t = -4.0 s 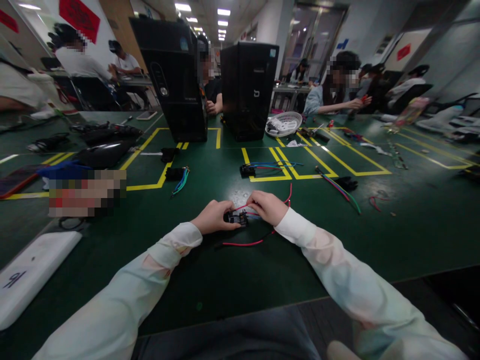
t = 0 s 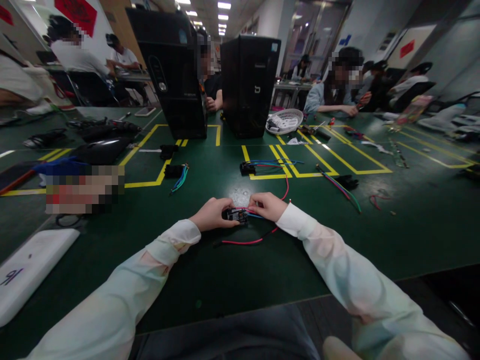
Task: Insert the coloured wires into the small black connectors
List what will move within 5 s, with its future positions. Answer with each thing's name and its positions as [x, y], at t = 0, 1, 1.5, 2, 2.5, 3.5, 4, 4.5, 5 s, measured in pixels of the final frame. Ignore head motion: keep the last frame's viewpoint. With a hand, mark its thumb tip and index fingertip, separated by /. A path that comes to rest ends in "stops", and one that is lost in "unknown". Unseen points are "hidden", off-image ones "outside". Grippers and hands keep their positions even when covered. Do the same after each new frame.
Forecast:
red wire: [268, 206] [267, 202] [267, 202] [267, 202] [268, 204] [267, 203] [267, 204] [266, 199] [267, 223]
right hand: [250, 208]/[253, 211] [251, 201]/[249, 204] [251, 203]/[251, 207] [248, 200]/[246, 201] [248, 206]/[248, 209] [247, 200]/[245, 202] [248, 206]/[249, 209] [251, 200]/[249, 202] [247, 222]/[246, 225]

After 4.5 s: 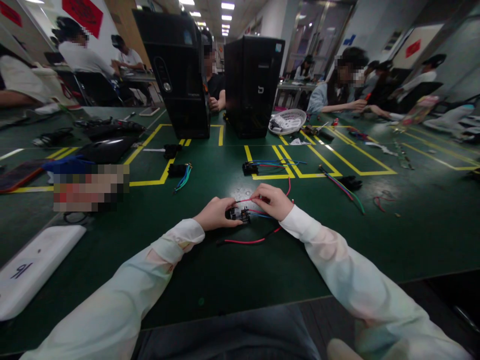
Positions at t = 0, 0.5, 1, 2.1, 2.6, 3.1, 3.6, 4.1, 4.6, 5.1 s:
red wire: [269, 199] [269, 223] [291, 229] [268, 247] stops
blue wire: [267, 218] [267, 218] [267, 218] hidden [269, 211] [273, 210] stops
right hand: [254, 200]/[251, 202] [250, 221]/[249, 224] [259, 216]/[254, 218] [250, 207]/[248, 207] [254, 213]/[257, 210] [255, 208]/[255, 212] [256, 211]/[256, 215] [257, 210]/[256, 212] [257, 206]/[257, 208] [258, 205]/[257, 208]

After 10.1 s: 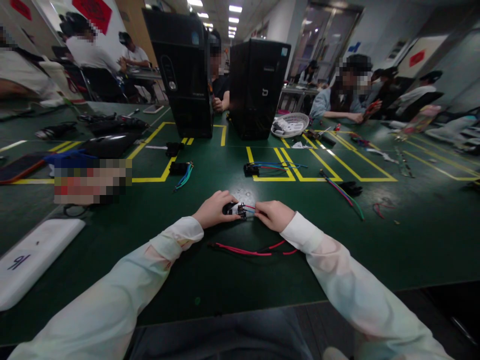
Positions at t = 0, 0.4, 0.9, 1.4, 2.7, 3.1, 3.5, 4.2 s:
blue wire: [274, 215] [275, 212] [274, 211] [263, 240] stops
red wire: hidden hidden [265, 213] [272, 216] [276, 213] [276, 214] [277, 211] [275, 209]
right hand: [256, 215]/[258, 217] [258, 209]/[258, 211] [260, 206]/[260, 209] [248, 221]/[249, 222] [253, 209]/[254, 215] [254, 211]/[256, 215] [255, 207]/[254, 209] [254, 213]/[255, 214]

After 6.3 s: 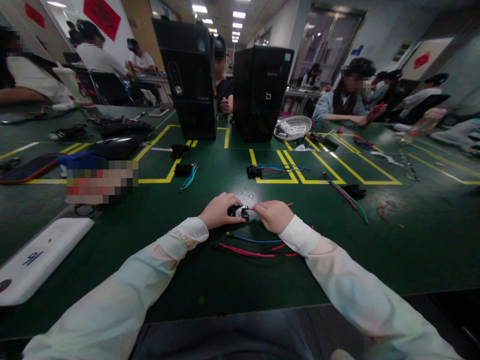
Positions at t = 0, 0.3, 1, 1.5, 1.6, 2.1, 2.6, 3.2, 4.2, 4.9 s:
red wire: [278, 211] [278, 212] [278, 214] [277, 205] [277, 206] [277, 206] [277, 204] [278, 208] [292, 209] [286, 247]
right hand: [259, 214]/[257, 214] [258, 214]/[257, 215] [256, 214]/[257, 216] [257, 208]/[256, 210] [256, 210]/[258, 213] [255, 207]/[257, 210] [256, 205]/[257, 208] [257, 208]/[260, 211] [269, 201]/[265, 202] [243, 264]/[243, 232]

